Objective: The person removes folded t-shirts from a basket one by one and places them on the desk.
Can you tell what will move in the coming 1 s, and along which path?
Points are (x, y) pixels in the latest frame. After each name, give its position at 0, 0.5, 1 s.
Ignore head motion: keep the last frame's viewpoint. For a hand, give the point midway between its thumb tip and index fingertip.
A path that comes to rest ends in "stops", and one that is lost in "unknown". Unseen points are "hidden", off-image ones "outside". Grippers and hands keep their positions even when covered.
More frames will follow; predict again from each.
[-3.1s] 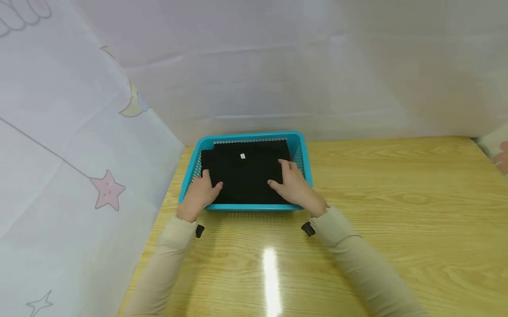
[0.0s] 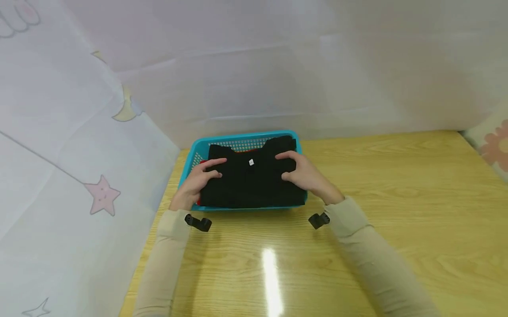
black folded t-shirt: (252, 176) (273, 176) (293, 172)
left hand: (228, 167) (242, 164) (262, 164)
right hand: (284, 166) (306, 158) (328, 154)

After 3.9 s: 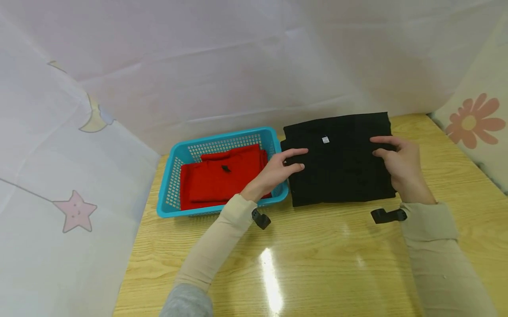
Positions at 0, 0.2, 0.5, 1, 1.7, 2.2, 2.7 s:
black folded t-shirt: (340, 161) (339, 163) (339, 167) (339, 168) (336, 173) stops
left hand: (312, 158) (314, 162) (314, 164) (315, 164) (307, 159) (298, 162) (270, 153)
right hand: (378, 142) (376, 144) (372, 147) (373, 148) (367, 147) (356, 149) (332, 144)

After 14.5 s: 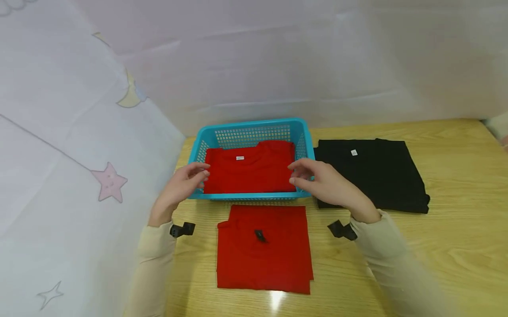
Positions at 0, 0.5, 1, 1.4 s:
left hand: (214, 172) (224, 168) stops
right hand: (296, 177) (278, 172) (283, 168) (284, 164)

